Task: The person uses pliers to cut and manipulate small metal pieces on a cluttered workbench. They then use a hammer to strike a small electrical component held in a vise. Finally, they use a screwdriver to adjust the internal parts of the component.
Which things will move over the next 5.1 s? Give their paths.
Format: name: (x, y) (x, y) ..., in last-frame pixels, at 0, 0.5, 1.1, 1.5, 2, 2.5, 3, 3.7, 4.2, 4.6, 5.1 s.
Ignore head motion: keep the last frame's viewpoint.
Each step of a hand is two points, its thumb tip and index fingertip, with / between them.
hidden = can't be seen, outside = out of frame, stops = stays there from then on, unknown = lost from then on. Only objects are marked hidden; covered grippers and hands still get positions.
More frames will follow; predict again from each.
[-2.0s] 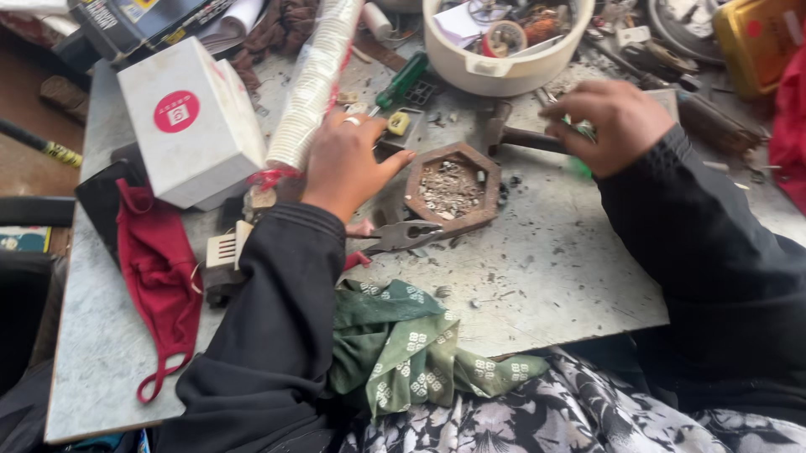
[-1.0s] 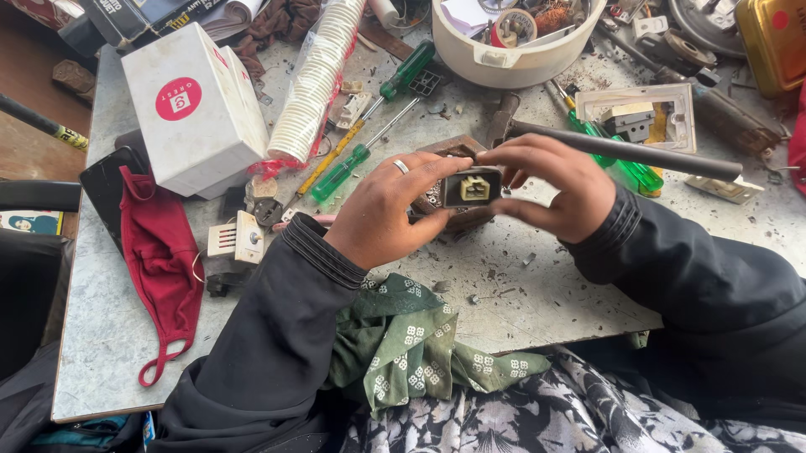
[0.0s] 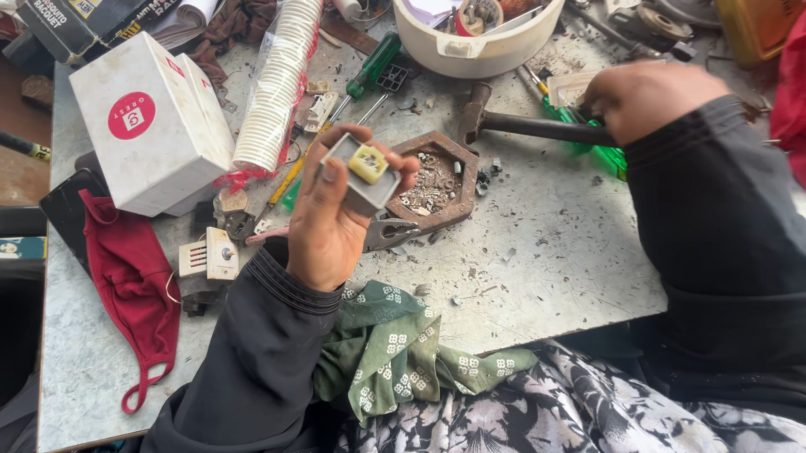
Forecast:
grey finned metal component with yellow connector: (361, 174) (346, 196) (344, 206) (335, 213) (326, 215) (303, 239) (313, 384) (307, 439) outside outside (298, 446)
small green screwdriver with yellow collar: (557, 111) (557, 111) (580, 107) (469, 191) (340, 272) outside outside outside outside outside outside
left hand: (332, 160)/(363, 132) (314, 167)/(349, 151) (308, 170)/(348, 162) (308, 176)/(335, 170) (278, 164)/(319, 180) (235, 201)/(267, 204) (232, 354)/(288, 328) (220, 427)/(270, 388) outside outside (239, 437)/(242, 366)
right hand: (604, 101)/(586, 99) (578, 111)/(588, 85) (576, 105)/(604, 94) (526, 163)/(517, 127) (455, 255)/(392, 224) (436, 320)/(375, 287) (471, 443)/(394, 407) outside outside outside outside/(411, 419)

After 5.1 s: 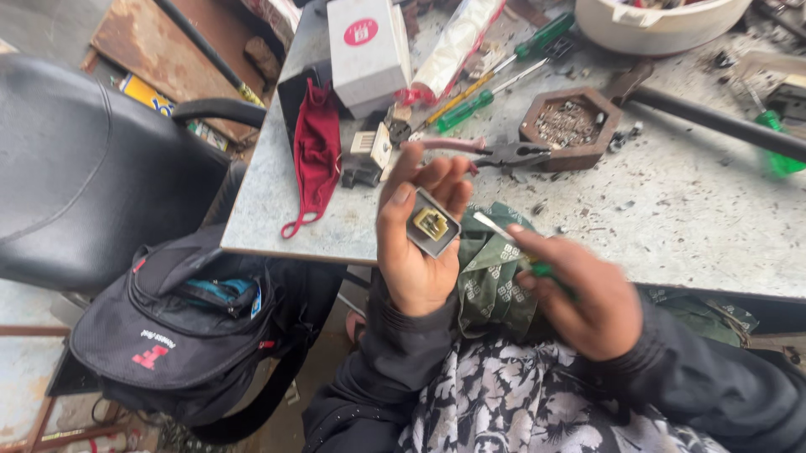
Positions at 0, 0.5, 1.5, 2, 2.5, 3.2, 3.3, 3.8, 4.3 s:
grey finned metal component with yellow connector: (429, 223) (453, 256) (474, 256) (471, 257) (479, 258) (463, 249) (460, 250) (447, 250) (422, 204)
small green screwdriver with yellow collar: (529, 258) (552, 276) (523, 266) (522, 271) (543, 267) (550, 299) (549, 300) (521, 301) (629, 263)
left hand: (401, 195)/(416, 154) (456, 223)/(504, 196) (473, 213)/(499, 196) (472, 210)/(505, 193) (497, 225)/(531, 214) (489, 229)/(505, 198) (487, 228)/(501, 196) (466, 224)/(473, 188) (411, 161)/(427, 141)
right hand: (529, 285)/(514, 229) (568, 296)/(520, 263) (537, 294)/(518, 255) (530, 302)/(517, 263) (579, 297)/(536, 266) (546, 324)/(516, 277) (543, 327)/(513, 278) (520, 328)/(496, 280) (614, 281)/(581, 231)

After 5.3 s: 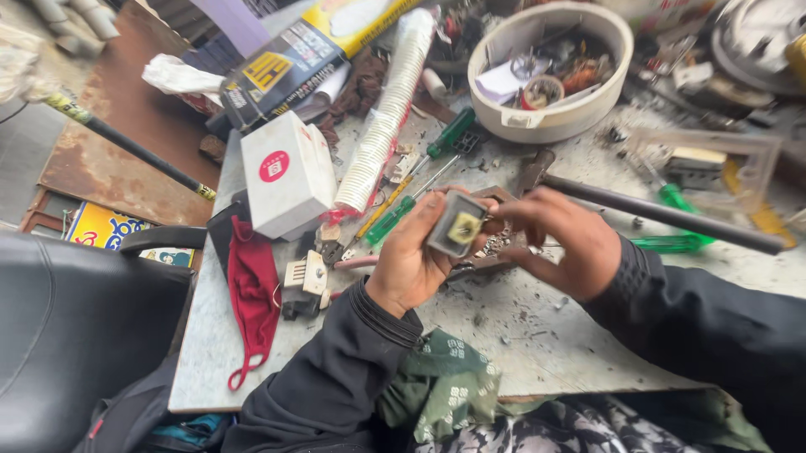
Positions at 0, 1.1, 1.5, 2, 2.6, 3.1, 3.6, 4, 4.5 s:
grey finned metal component with yellow connector: (457, 225) (470, 232) (473, 204) (492, 202) (451, 226) (460, 248) (462, 252) (474, 244) (495, 239)
left hand: (436, 195)/(466, 189) (475, 232)/(472, 195) (468, 251)/(476, 209) (486, 245)/(474, 191) (427, 225)/(451, 198) (435, 228)/(481, 218) (442, 239)/(482, 217) (478, 270)/(465, 198) (483, 257)/(459, 181)
right hand: (505, 261)/(491, 207) (501, 275)/(487, 224) (513, 251)/(499, 205) (525, 227)/(508, 174) (523, 246)/(514, 188) (510, 284)/(497, 216) (510, 286)/(498, 214) (502, 298)/(489, 219) (501, 264)/(496, 235)

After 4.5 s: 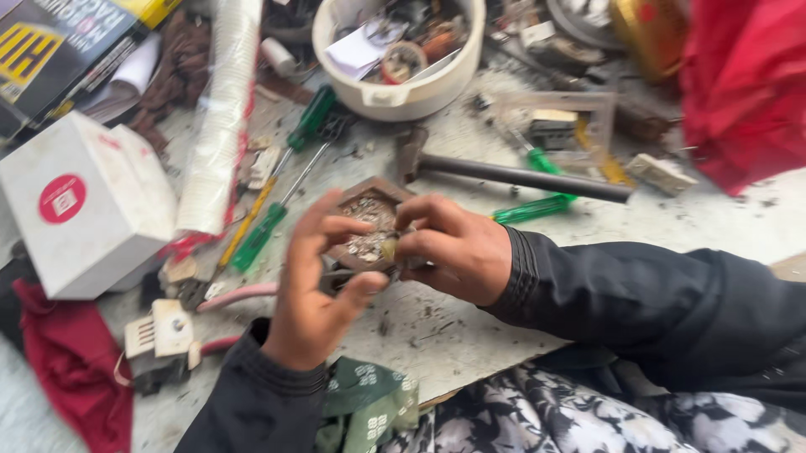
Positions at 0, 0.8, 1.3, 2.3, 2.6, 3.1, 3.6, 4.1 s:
grey finned metal component with yellow connector: (395, 252) (397, 238) (391, 229) (379, 244) (379, 244) (379, 244) (382, 242) (384, 233)
large screwdriver with translucent green handle: (267, 224) (267, 224) (267, 224) (267, 224) (267, 224) (266, 226) (238, 213) (180, 226)
left hand: (385, 283)/(337, 191) (394, 272)/(381, 219) (382, 258)/(384, 228) (337, 265)/(328, 245) (348, 317)/(324, 258) (288, 237)/(259, 215) (254, 217)/(227, 201) (219, 214)/(190, 193)
right hand: (408, 279)/(396, 250) (414, 240)/(401, 214) (444, 199)/(434, 163) (456, 193)/(440, 163) (458, 187)/(440, 154) (464, 188)/(442, 148) (415, 241)/(405, 208) (399, 245)/(416, 216)

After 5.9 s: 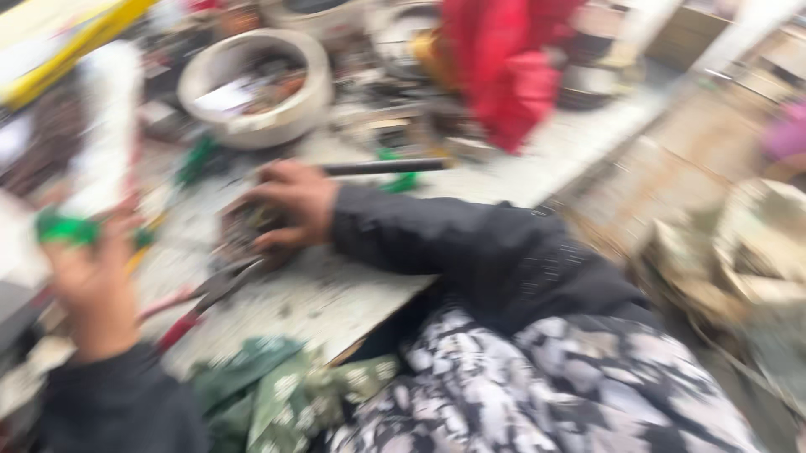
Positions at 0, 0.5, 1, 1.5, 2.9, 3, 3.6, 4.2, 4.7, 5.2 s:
grey finned metal component with yellow connector: (256, 226) (265, 236) (249, 232) (261, 246) hidden hidden hidden hidden hidden hidden
large screwdriver with translucent green handle: (88, 232) (122, 248) (85, 248) (61, 267) (201, 208) (215, 214) (264, 209) (234, 185) (244, 192) (241, 185)
hammer with dark metal handle: (353, 169) (353, 169) (353, 169) (353, 169) (341, 140) (338, 139) (336, 127) (484, 141) (475, 157) (463, 176)
left hand: (111, 232)/(90, 203) (136, 229)/(90, 208) (75, 242)/(39, 230) (60, 258)/(20, 250) (265, 210)/(226, 173) (275, 216)/(239, 180) (300, 223)/(277, 184) (274, 200)/(253, 179) (278, 200)/(259, 175) (278, 197)/(257, 169)
right hand: (266, 250)/(248, 200) (264, 260)/(242, 213) (275, 251)/(225, 200) (286, 257)/(254, 221) (335, 155)/(320, 123) (335, 154)/(320, 121) (341, 138)/(327, 98) (420, 127)/(400, 69) (360, 100)/(311, 34) (357, 152)/(304, 97)

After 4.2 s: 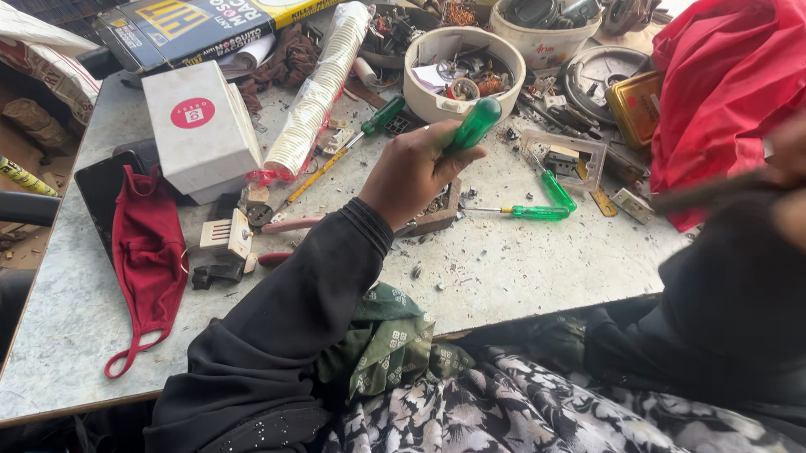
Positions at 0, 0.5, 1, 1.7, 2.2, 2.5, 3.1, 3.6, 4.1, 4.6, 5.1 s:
grey finned metal component with yellow connector: hidden hidden hidden (419, 181) (435, 160) (410, 142) (429, 155) (433, 150) (431, 147) (432, 151) (443, 141)
large screwdriver with translucent green handle: (471, 131) (476, 139) (475, 132) (410, 111) (394, 161) (384, 178) (329, 102) (351, 116) (364, 127) (364, 135) (372, 142)
hammer with dark metal handle: (718, 189) (714, 198) (710, 208) (496, 160) (529, 171) stops
left hand: (479, 158)/(469, 134) (484, 160)/(476, 133) (483, 157)/(476, 127) (431, 134)/(432, 130) (421, 172)/(418, 157) (426, 189)/(422, 165) (385, 107)/(389, 94) (379, 130)/(381, 128) (391, 139)/(389, 132) (397, 144)/(387, 130) (407, 150)/(402, 139)
right hand: (650, 150)/(666, 89) (625, 102)/(623, 27) (596, 146)/(586, 79) (496, 171)/(482, 138) (432, 201)/(414, 164) (432, 197)/(412, 161) (435, 201)/(425, 166) (444, 202)/(429, 164) (441, 201)/(429, 162) (439, 194)/(431, 167) (446, 189)/(439, 159)

